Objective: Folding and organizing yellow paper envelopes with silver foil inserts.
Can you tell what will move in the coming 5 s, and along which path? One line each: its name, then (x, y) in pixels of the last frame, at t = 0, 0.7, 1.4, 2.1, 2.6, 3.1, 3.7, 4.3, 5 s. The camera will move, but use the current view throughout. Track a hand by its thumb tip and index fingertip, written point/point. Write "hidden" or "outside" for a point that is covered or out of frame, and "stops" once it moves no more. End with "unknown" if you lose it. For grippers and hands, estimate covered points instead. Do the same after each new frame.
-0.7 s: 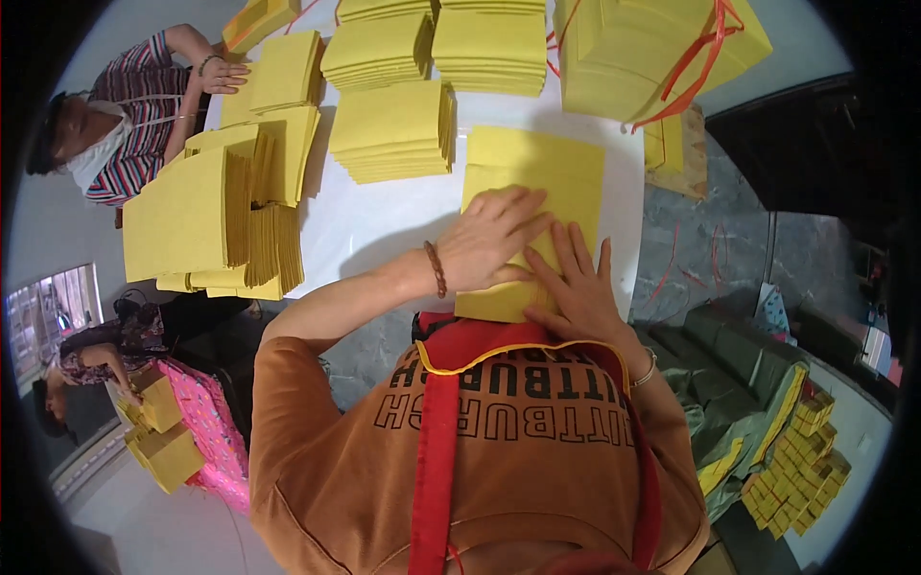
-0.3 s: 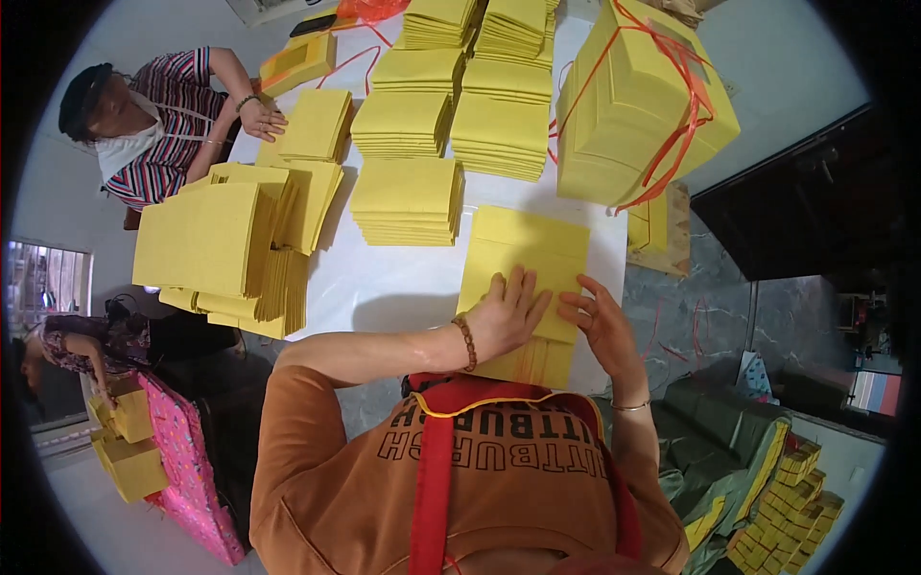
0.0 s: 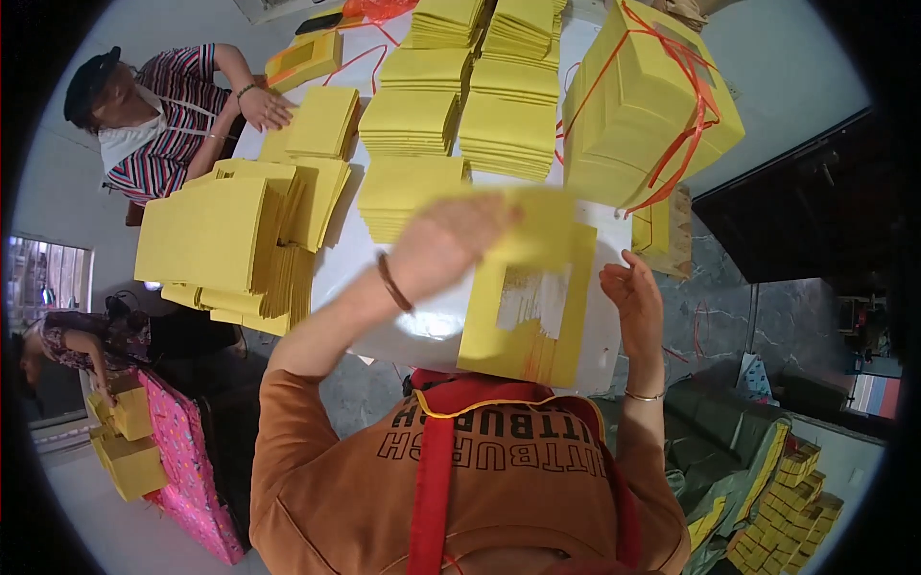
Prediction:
folded yellow paper envelope: (507, 227) (418, 189) hidden hidden hidden hidden hidden hidden hidden
stack of folded yellow envelopes: (403, 194) (403, 194) (415, 199) (409, 202) (417, 191) (405, 188) (401, 148) (485, 179) (475, 194)
left hand: (479, 242)/(516, 211) (414, 213)/(428, 185) (400, 184)/(395, 192) (398, 202)/(390, 188) (412, 230)/(397, 192) (398, 222)/(383, 183) (320, 158)/(334, 126) (434, 222)/(406, 145) (433, 206)/(413, 162)
right hand: (639, 270)/(621, 253) (495, 215)/(486, 200) (452, 220)/(454, 208) (454, 209)/(459, 196) (469, 219)/(465, 152) (453, 209)/(453, 157) (479, 158)/(459, 158) (551, 203)/(515, 190) (525, 209)/(490, 200)

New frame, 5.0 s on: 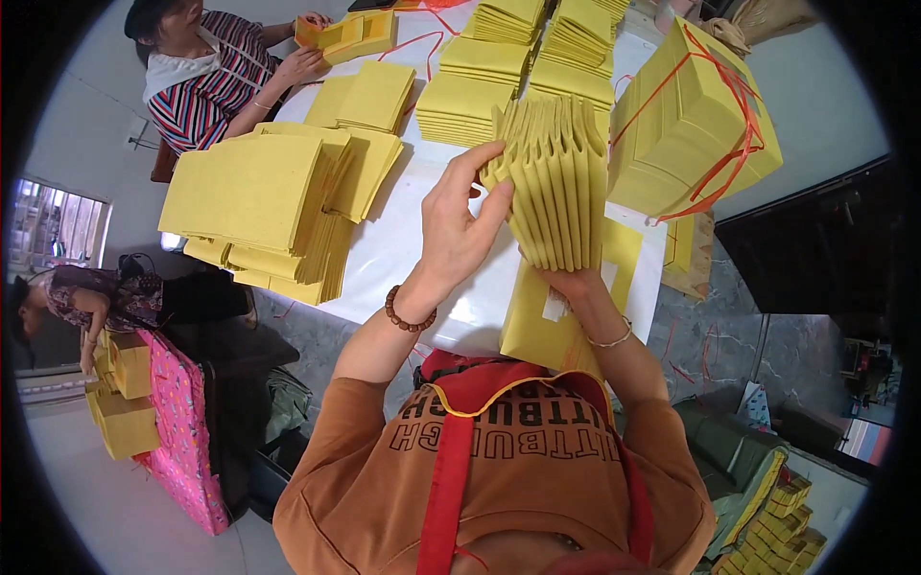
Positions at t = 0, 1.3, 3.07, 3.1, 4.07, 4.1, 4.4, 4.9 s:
stack of folded yellow envelopes: (551, 181) (523, 184) (465, 177) (463, 178) (458, 175) stops
left hand: (506, 187)/(492, 142) (512, 185)/(471, 143) (441, 153)/(410, 138) (438, 152)/(410, 140) (418, 155)/(417, 153) (412, 155)/(412, 153) (434, 206)/(425, 190) (534, 358)/(552, 340)
right hand: (577, 207)/(546, 194) (565, 214)/(532, 204) (488, 170)/(513, 177) (488, 170)/(512, 177) (517, 149)/(535, 139) (533, 153)/(540, 138) (601, 291)/(598, 263) (622, 300)/(593, 293)

